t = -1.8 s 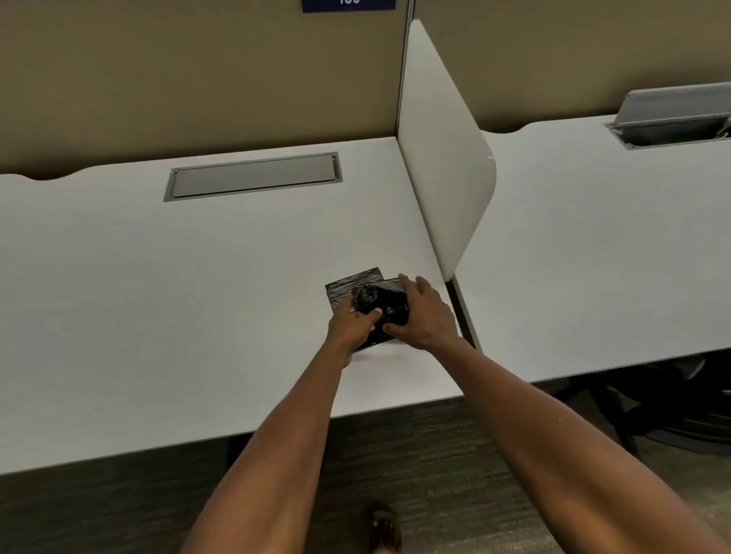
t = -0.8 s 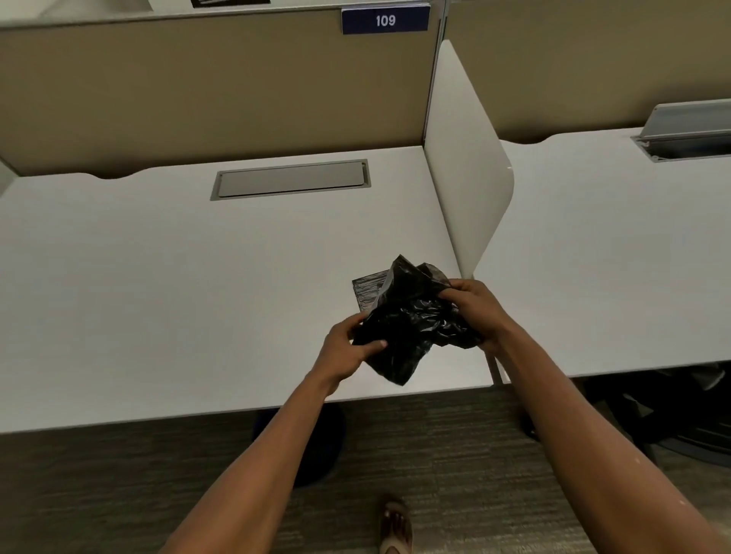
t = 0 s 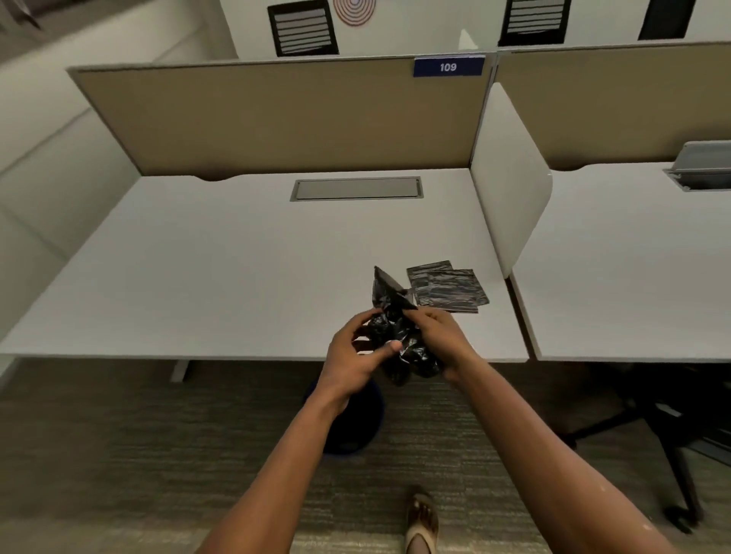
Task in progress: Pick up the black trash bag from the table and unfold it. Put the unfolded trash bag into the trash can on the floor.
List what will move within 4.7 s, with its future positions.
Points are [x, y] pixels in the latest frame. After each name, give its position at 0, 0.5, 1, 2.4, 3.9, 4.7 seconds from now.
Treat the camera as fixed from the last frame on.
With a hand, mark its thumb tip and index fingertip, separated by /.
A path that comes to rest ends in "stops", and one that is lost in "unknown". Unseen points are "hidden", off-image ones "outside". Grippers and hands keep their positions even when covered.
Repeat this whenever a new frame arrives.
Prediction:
black trash bag: [397, 329] [331, 371] [300, 411] [306, 441] [334, 416] [340, 419]
left hand: [400, 346]/[383, 314] [220, 402]/[222, 391] [194, 437]/[173, 414] [201, 447]/[208, 429] [262, 415]/[266, 418] [279, 419]/[287, 419]
right hand: [406, 313]/[396, 324] [421, 313]/[411, 319] [370, 352]/[363, 352] [355, 389]/[353, 376] [385, 383]/[389, 381] [384, 396]/[386, 409]

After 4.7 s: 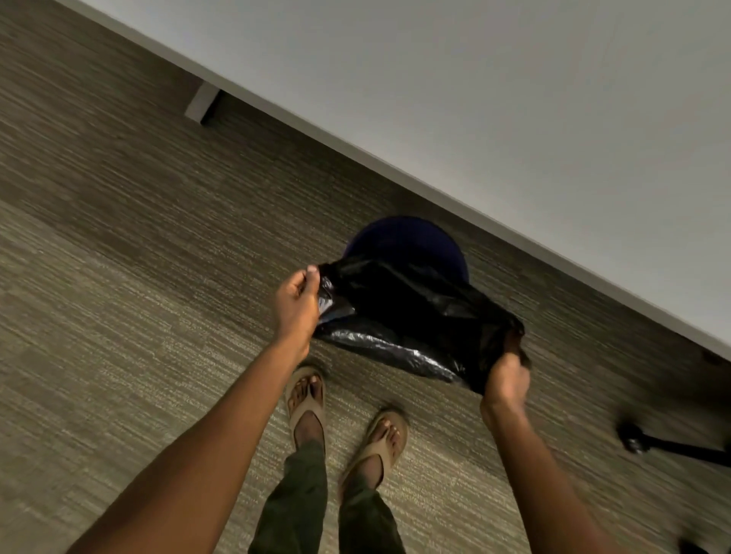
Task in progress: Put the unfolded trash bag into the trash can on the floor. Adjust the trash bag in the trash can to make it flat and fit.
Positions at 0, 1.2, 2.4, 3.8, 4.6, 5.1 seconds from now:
black trash bag: [413, 320] [409, 295] [400, 288] [401, 258] [404, 278] [401, 281]
left hand: [314, 268]/[327, 272] [338, 296]/[338, 281] [346, 265]/[349, 249] [337, 254]/[343, 260] [345, 321]/[339, 307] [348, 325]/[348, 318]
right hand: [511, 327]/[492, 337] [479, 327]/[467, 328] [463, 298]/[457, 292] [464, 258]/[460, 254] [456, 332]/[470, 320] [449, 332]/[444, 325]

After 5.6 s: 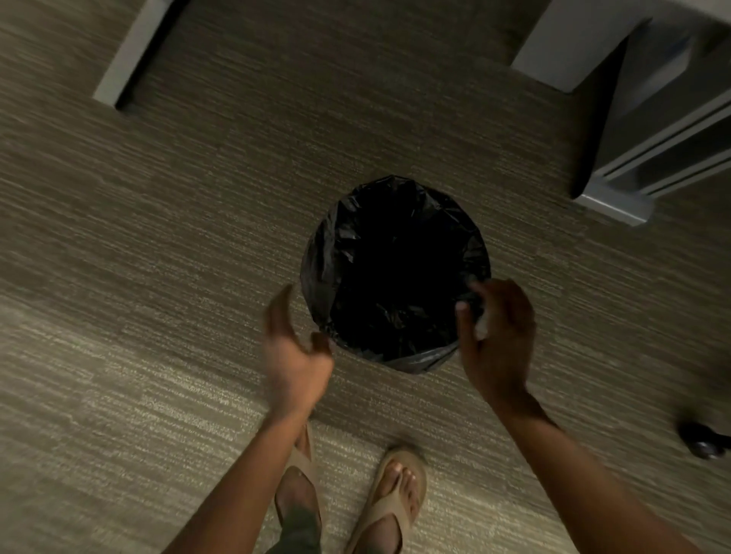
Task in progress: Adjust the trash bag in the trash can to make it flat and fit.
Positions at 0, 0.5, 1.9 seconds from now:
left hand: [324, 329]/[292, 283] [396, 346]/[374, 322] [331, 325]/[318, 316]
right hand: [464, 306]/[474, 286] [417, 308]/[423, 284] [464, 314]/[470, 311]

